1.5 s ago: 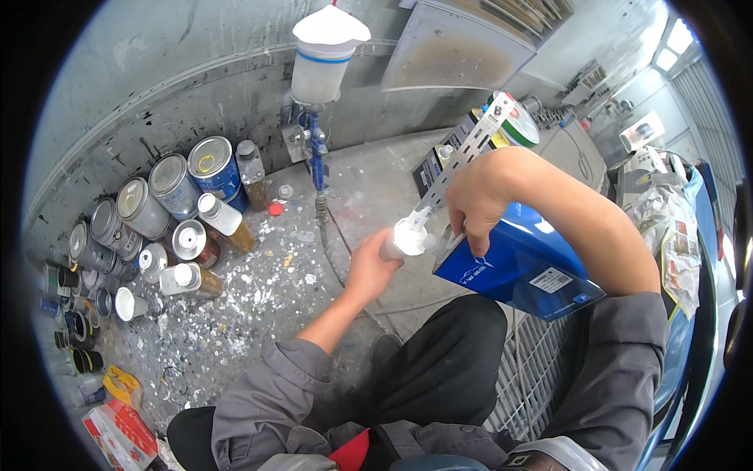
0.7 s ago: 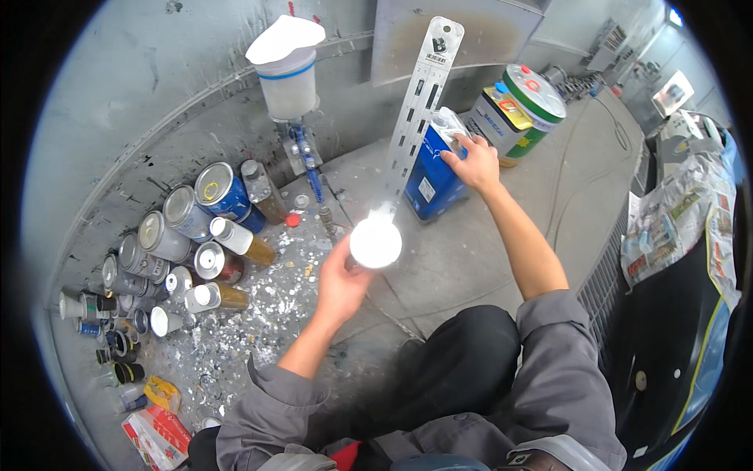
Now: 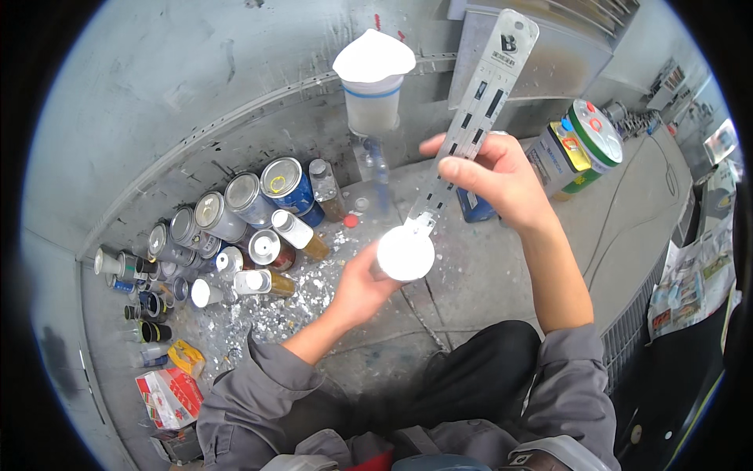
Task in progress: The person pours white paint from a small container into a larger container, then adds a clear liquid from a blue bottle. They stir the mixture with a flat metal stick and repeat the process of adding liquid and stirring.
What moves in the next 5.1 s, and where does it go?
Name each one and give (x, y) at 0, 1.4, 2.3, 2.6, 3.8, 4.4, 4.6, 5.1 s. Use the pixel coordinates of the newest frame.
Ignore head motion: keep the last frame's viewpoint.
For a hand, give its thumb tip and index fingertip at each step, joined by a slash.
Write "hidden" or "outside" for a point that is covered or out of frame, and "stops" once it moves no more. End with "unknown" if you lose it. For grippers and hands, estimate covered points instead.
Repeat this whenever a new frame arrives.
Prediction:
small plastic cup of white paint: (402, 256) (356, 236) (353, 233) stops
flat slotted metal mixing stick: (471, 120) (360, 134) (365, 130) (358, 129) (360, 127) (353, 130) (356, 126) (347, 131)
left hand: (410, 280)/(398, 241) (359, 264)/(347, 224) (358, 259)/(342, 217) stops
right hand: (441, 164)/(427, 153) (330, 198)/(341, 193) (330, 190)/(345, 187) (327, 193)/(341, 193) (329, 181)/(350, 194) (320, 188)/(346, 201) (324, 187)/(347, 198) (319, 194)/(329, 191)

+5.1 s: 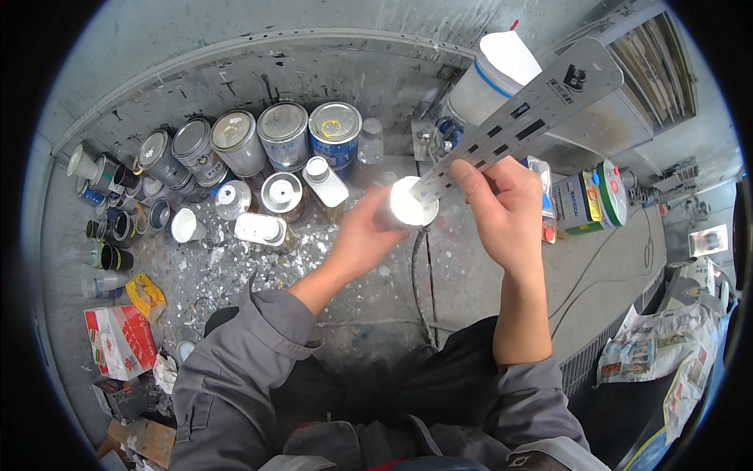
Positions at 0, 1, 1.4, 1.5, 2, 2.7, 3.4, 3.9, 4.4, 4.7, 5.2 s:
flat slotted metal mixing stick: (515, 121) (511, 121) (542, 129) (536, 123) (517, 121) (508, 118) (508, 117) (516, 117) (526, 118) (516, 112) (526, 112)
right hand: (455, 165)/(458, 165) (452, 158)/(462, 180) (484, 150)/(483, 169) (474, 153)/(478, 170) (461, 157)/(469, 178) (452, 154)/(460, 175) (451, 151)/(464, 179) (464, 155)/(470, 165) (471, 147)/(479, 173) (457, 151)/(470, 173) (466, 146)/(474, 169)

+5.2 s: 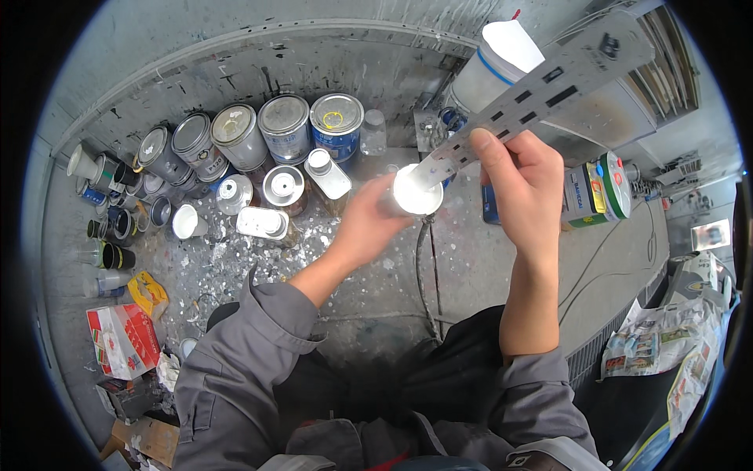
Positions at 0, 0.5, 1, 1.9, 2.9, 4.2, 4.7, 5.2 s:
flat slotted metal mixing stick: (531, 100) (518, 101) (513, 101) (516, 100) (519, 93) (521, 93) (535, 97) (505, 94)
right hand: (471, 134)/(479, 157) (463, 135)/(474, 163) (457, 139)/(470, 166) (462, 137)/(471, 161) (463, 136)/(476, 158) (466, 127)/(478, 157) (474, 129)/(479, 152) (449, 140)/(461, 158)

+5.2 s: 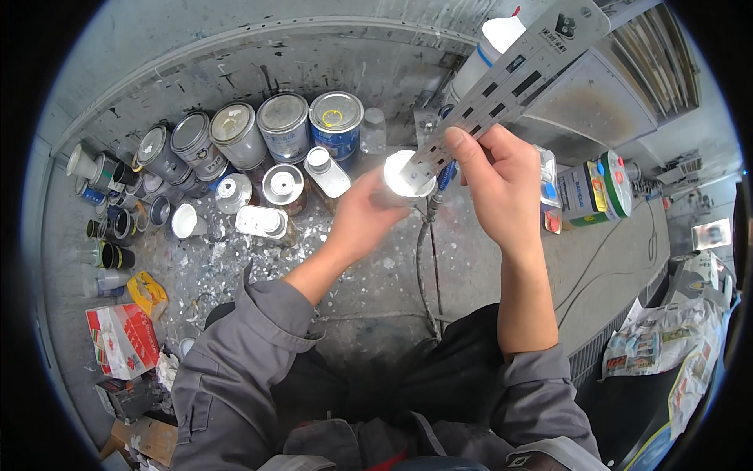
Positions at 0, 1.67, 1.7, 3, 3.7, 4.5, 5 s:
right hand: (450, 136)/(461, 154) (460, 129)/(477, 154) (457, 131)/(475, 155) (454, 131)/(470, 153) (448, 131)/(463, 153) (447, 126)/(467, 157) (450, 131)/(468, 158)

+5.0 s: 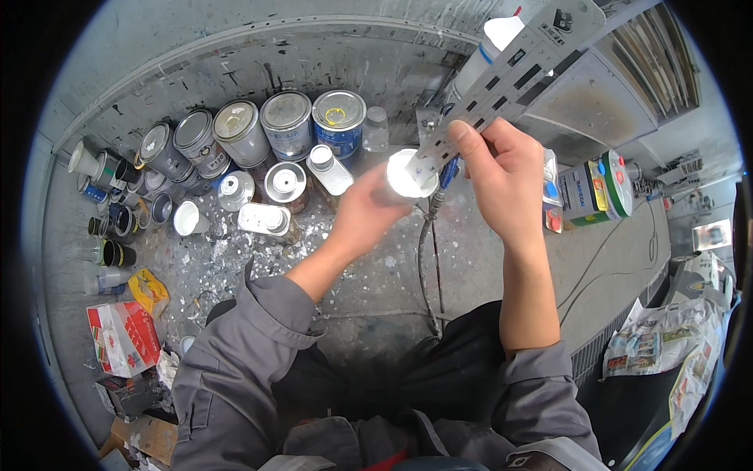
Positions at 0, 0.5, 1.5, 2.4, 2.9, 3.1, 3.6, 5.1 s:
flat slotted metal mixing stick: (507, 82) (526, 80) (529, 88) (526, 109) (516, 85) (519, 84) (511, 82) (529, 84)
right hand: (452, 128)/(470, 155) (471, 117)/(484, 145) (468, 131)/(469, 137) (458, 159)/(450, 146) (461, 127)/(471, 151) (461, 125)/(472, 148) (454, 132)/(458, 139) (466, 117)/(476, 142)

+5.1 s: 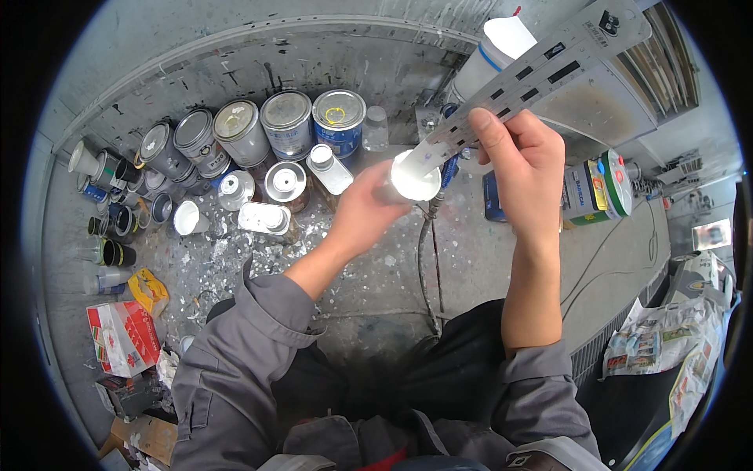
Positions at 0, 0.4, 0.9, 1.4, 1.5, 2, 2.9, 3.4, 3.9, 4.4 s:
flat slotted metal mixing stick: (529, 84) (510, 85) (516, 81) (519, 82) (512, 81) (531, 79) (526, 87) (520, 85) (532, 92) (517, 82)
right hand: (467, 116)/(477, 141) (453, 126)/(464, 149) (460, 121)/(474, 151) (463, 119)/(473, 144) (456, 124)/(469, 149) (477, 114)/(482, 136) (460, 135)/(459, 134) (460, 133)/(467, 151) (467, 142)/(464, 132) (463, 123)/(469, 142)

